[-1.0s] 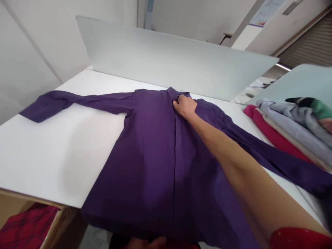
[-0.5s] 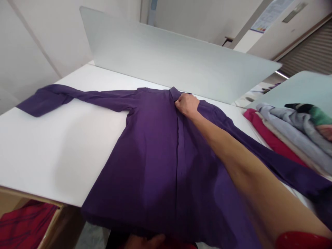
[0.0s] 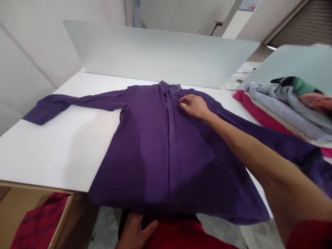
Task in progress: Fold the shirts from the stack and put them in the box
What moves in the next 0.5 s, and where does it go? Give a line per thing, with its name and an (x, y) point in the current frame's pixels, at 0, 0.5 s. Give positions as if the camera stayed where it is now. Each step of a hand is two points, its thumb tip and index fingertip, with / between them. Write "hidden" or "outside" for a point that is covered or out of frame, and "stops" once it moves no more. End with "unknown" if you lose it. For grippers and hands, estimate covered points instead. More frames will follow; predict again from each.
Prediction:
left hand: (154, 229)/(155, 220) (164, 235)/(172, 217)
right hand: (182, 104)/(179, 103) (263, 145)/(257, 139)

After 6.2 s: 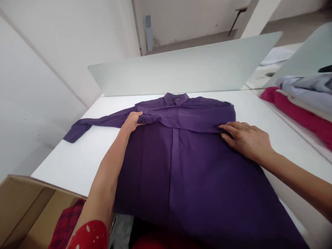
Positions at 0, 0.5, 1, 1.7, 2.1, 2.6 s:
left hand: (146, 113)/(144, 114) (145, 106)/(142, 107) (147, 112)/(143, 113) (146, 113)/(145, 108) (186, 123)/(190, 116) (226, 139)/(233, 136)
right hand: (223, 133)/(219, 129) (228, 133)/(224, 132) (231, 130)/(225, 128) (239, 133)/(237, 127) (253, 154)/(247, 149) (257, 154)/(255, 156)

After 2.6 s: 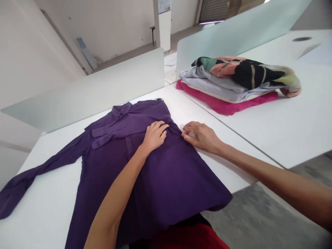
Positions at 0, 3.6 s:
right hand: (183, 133)/(184, 135) (133, 153)/(133, 149)

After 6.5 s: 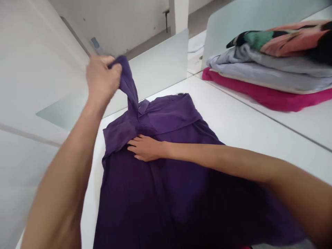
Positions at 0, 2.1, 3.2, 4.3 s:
purple long-sleeved shirt: (158, 166) (162, 154) (161, 155) (158, 156)
left hand: (118, 70)/(120, 74) (112, 141)/(110, 141) (103, 142)/(106, 141) (120, 141)/(117, 135)
right hand: (134, 156)/(130, 151) (187, 112)/(195, 109) unknown

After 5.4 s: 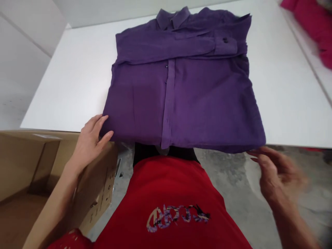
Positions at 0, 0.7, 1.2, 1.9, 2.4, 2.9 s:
purple long-sleeved shirt: (171, 80) (171, 82) (170, 83) (170, 82) (169, 86) (168, 83)
left hand: (111, 133)/(110, 117) (114, 143)/(112, 128) (103, 147)/(116, 137) (117, 133)/(124, 130) (172, 72)/(163, 77) (163, 69)/(163, 73)
right hand: (251, 155)/(249, 149) (227, 160)/(229, 157) unknown

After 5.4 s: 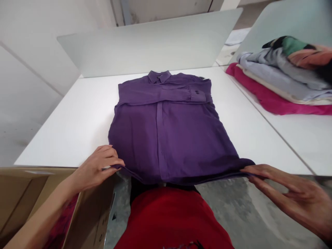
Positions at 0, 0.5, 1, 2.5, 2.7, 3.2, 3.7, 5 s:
purple long-sleeved shirt: (161, 121) (160, 110) (163, 101) (164, 102) (162, 99) (167, 94) (165, 94) (164, 94)
left hand: (117, 163)/(126, 167) (105, 83)/(106, 84) (126, 80)/(123, 79) (151, 80)/(151, 76) (154, 87)/(152, 80) (120, 100)/(115, 103) (121, 101)/(121, 102) (119, 105)/(113, 101)

